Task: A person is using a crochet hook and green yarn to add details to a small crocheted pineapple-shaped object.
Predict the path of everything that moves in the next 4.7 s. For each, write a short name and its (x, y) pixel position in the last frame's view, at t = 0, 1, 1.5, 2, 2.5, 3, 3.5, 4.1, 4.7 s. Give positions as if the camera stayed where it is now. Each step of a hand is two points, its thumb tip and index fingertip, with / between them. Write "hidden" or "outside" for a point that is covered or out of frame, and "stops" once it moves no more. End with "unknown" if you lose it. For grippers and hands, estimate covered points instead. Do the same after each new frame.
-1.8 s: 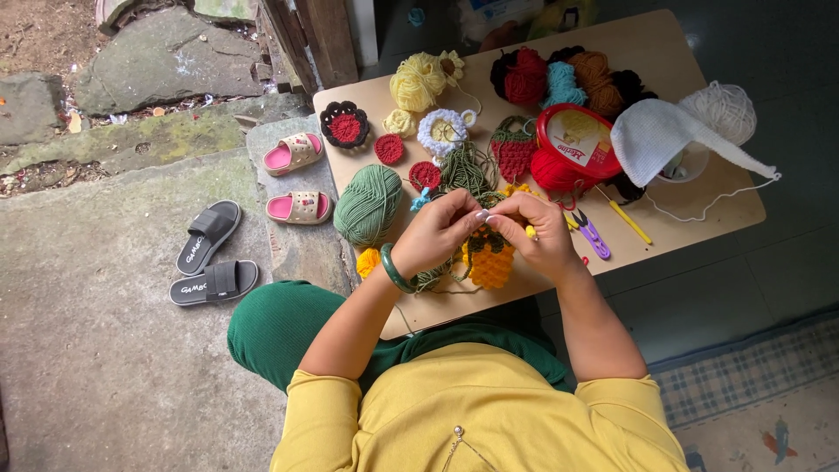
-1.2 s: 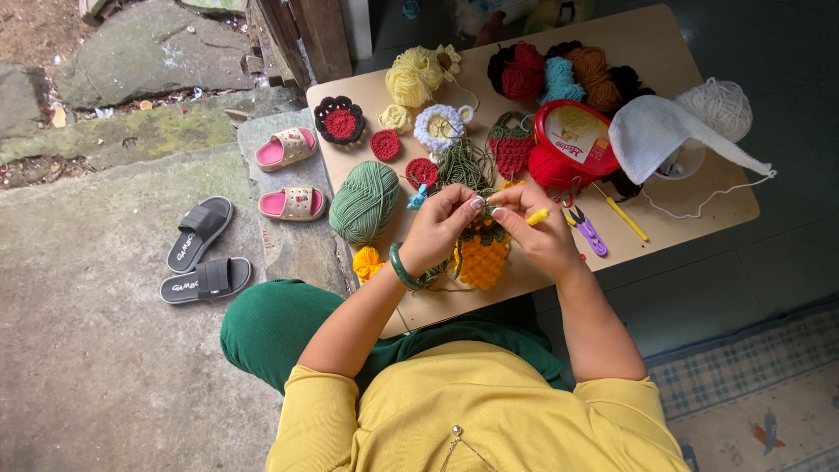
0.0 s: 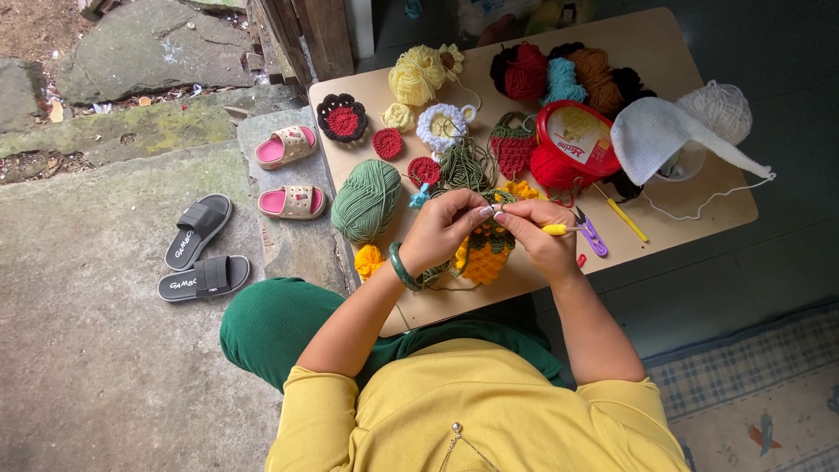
crocheted pineapple pouch with green drawstring: (485, 249) (486, 246) (492, 248) (506, 246) (509, 254) (488, 246) (482, 233) (479, 244) (495, 234)
yellow-handled crochet hook: (551, 229) (555, 221) (562, 232) (600, 224) (597, 226) (634, 185) (582, 219) (577, 222) (615, 208)
left hand: (486, 208)/(487, 211) (495, 219)/(493, 218) (486, 246)/(471, 225) (522, 278)/(496, 255) (510, 263)/(525, 235) (499, 230)/(487, 228) (477, 220)/(488, 166) (480, 229)/(475, 222) (489, 213)/(485, 203)
right hand: (494, 212)/(498, 204) (509, 211)/(508, 205) (516, 224)/(514, 221) (536, 219)/(533, 213) (534, 223)/(530, 219) (591, 177)/(600, 175) (543, 201)/(528, 184) (529, 203)/(508, 206) (560, 188)/(540, 204)

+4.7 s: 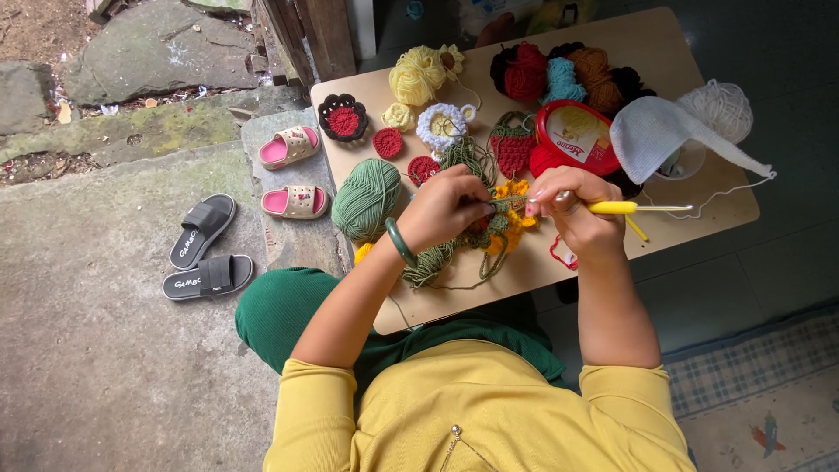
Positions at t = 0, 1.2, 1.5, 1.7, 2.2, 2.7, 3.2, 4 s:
crocheted pineapple pouch with green drawstring: (493, 233) (517, 202) (503, 230) (514, 230) (519, 220) (527, 226) (505, 228) (495, 221)
yellow-handled crochet hook: (611, 207) (549, 215) (543, 220) (557, 226) (540, 226) (554, 230) (552, 222) (546, 218)
left hand: (487, 212)/(484, 202) (509, 195)/(502, 196) (500, 193)/(496, 200) (499, 197)/(496, 205) (514, 206)/(506, 207) (522, 211)/(515, 216) (509, 204)/(503, 204) (492, 196)/(490, 195)
right hand: (556, 187)/(537, 204) (523, 208)/(543, 199) (522, 213)/(535, 203) (531, 205)/(542, 202) (492, 250)/(530, 167) (517, 231)/(545, 215) (510, 225)/(531, 199) (508, 226)/(523, 196)

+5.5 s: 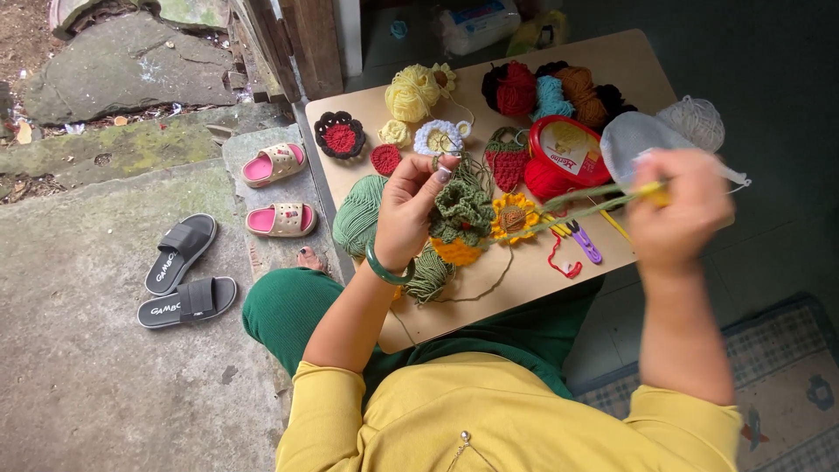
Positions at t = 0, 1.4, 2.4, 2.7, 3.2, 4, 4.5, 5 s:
crocheted pineapple pouch with green drawstring: (460, 223) hidden (485, 158) (478, 162) (468, 165) (436, 163) (473, 191) (485, 203)
yellow-handled crochet hook: (653, 194) hidden hidden (538, 152) (531, 134) (774, 148) (525, 186) (570, 150)
left hand: (443, 175)/(439, 176) (408, 142)/(399, 135) (463, 196)/(472, 145) (455, 199)/(461, 153) (451, 200)/(448, 149) (427, 177)/(397, 142) (440, 196)/(456, 169) (449, 216)/(462, 184)

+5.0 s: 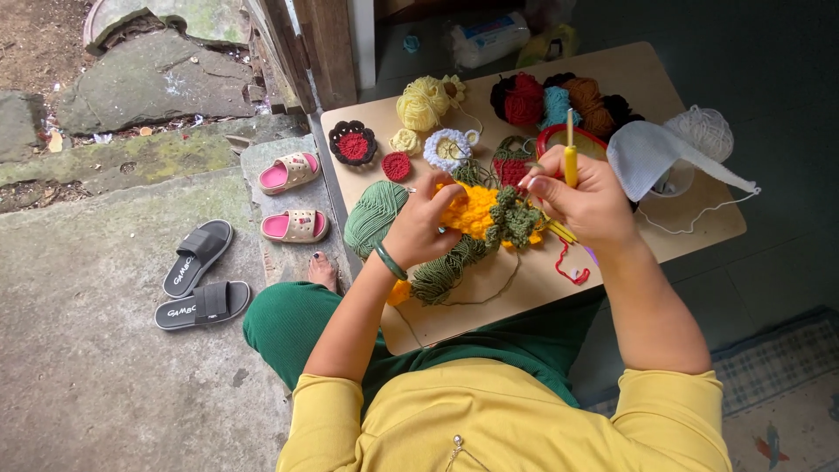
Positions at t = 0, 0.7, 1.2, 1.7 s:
crocheted pineapple pouch with green drawstring: (488, 215) (477, 238) (470, 227) (474, 240)
yellow-handled crochet hook: (570, 164) (525, 174) (552, 158) (535, 190)
left hand: (453, 227)/(466, 196) (480, 235)/(493, 231) (476, 215)/(481, 210) (455, 230)/(464, 227)
right hand: (525, 178)/(524, 181) (491, 183)/(486, 186) (517, 168)/(514, 182) (525, 205)/(526, 212)

